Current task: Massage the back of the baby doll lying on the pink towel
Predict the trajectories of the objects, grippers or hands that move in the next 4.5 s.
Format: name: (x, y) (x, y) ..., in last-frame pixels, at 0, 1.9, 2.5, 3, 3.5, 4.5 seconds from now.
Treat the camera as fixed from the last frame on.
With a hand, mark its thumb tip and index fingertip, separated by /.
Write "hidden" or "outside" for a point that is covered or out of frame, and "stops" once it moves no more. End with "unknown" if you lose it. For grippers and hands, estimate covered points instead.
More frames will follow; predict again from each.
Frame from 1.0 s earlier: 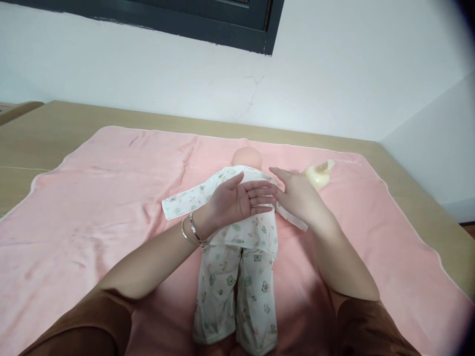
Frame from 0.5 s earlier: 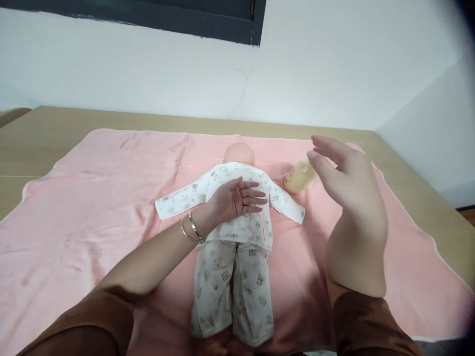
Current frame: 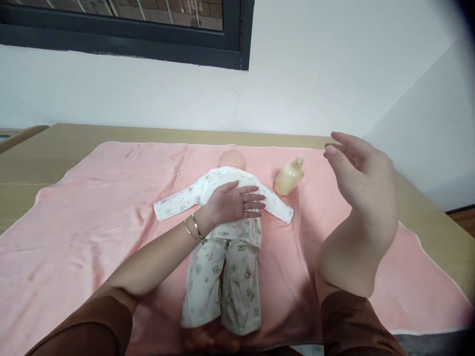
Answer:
left hand: (242, 182)/(256, 190) (280, 273)/(289, 215) (249, 207)/(241, 163) (214, 187)/(255, 193) unknown
right hand: (329, 150)/(330, 134) (252, 207)/(275, 168) (247, 185)/(215, 179) unknown

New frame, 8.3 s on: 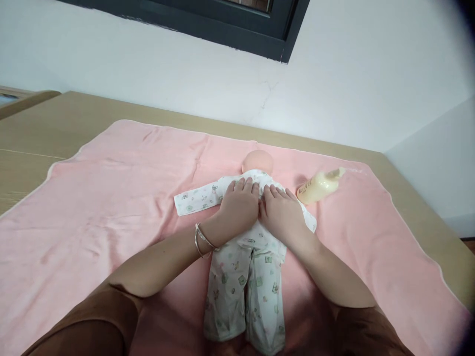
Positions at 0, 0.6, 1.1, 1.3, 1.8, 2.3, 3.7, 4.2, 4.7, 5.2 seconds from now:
right hand: (262, 198)/(265, 186) (261, 187)/(266, 179) (261, 189)/(267, 178) (260, 190)/(267, 177) (261, 190)/(266, 179) (265, 198)/(261, 196) (263, 193)/(263, 179) (262, 191)/(263, 177) stops

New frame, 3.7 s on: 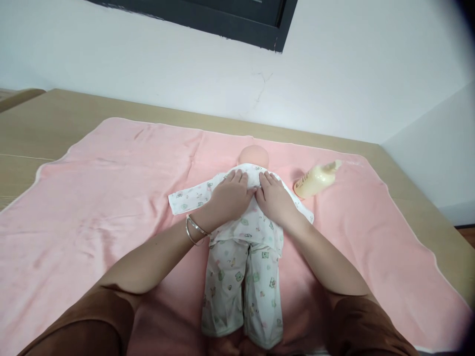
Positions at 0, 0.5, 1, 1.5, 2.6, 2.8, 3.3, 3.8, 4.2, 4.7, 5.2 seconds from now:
left hand: (253, 189)/(246, 176) (253, 185)/(246, 172) (251, 185)/(246, 173) (252, 187)/(246, 172) (250, 185)/(247, 172) (250, 190)/(248, 175) (253, 190)/(251, 172) (252, 186)/(246, 170) (250, 188)/(248, 177) (247, 180)/(247, 171) (232, 167)/(246, 169)
right hand: (259, 189)/(259, 175) (258, 187)/(258, 173) (258, 187)/(259, 173) (258, 184)/(259, 173) (257, 189)/(261, 175) (257, 193)/(260, 179) (259, 186)/(262, 174) (257, 182)/(262, 174) (257, 189)/(258, 181) (255, 186)/(258, 173) (247, 194)/(246, 177)

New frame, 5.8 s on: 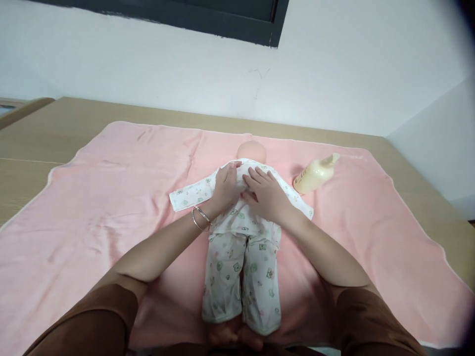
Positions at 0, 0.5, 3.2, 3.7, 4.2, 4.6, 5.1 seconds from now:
right hand: (244, 192)/(242, 175) (342, 155)/(336, 140) unknown

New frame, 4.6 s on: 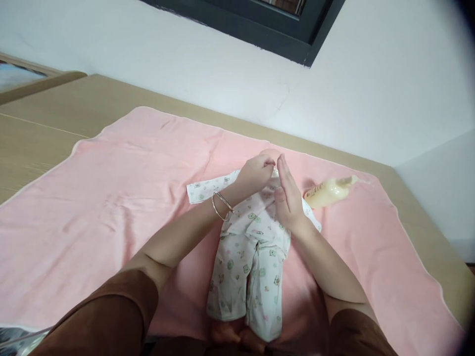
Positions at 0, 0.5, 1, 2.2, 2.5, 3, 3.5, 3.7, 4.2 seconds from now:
left hand: (273, 165)/(274, 174) (256, 157)/(261, 164) (249, 158)/(256, 160) (260, 177)/(264, 170) (266, 184)/(262, 172) (264, 185)/(266, 184) (266, 184)/(262, 173) (268, 194)/(269, 191) (268, 188)/(267, 182)
right hand: (276, 186)/(276, 156) (260, 193)/(271, 175) (260, 190)/(263, 172) (267, 187)/(274, 175) (271, 194)/(273, 184) (272, 190)/(272, 181) (273, 184)/(273, 182) (274, 194)/(269, 189) (275, 189)/(273, 189)

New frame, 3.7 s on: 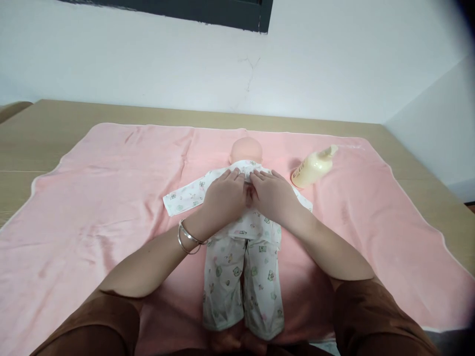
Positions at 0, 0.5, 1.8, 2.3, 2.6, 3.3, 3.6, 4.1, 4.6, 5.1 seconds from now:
left hand: (247, 187)/(249, 184) (246, 181)/(246, 174) (245, 177)/(239, 167) (245, 178)/(240, 166) (245, 178)/(240, 166) (244, 177)/(244, 170) (250, 182)/(245, 169) (249, 185)/(244, 170) (247, 177)/(242, 163) (250, 182)/(242, 164)
right hand: (253, 185)/(249, 182) (254, 180)/(253, 180) (251, 174)/(257, 174) (252, 176)/(256, 172) (252, 182)/(255, 174) (250, 177)/(254, 165) (254, 181)/(254, 166) (254, 182)/(252, 169) (255, 172)/(253, 164) (253, 179)/(253, 165)

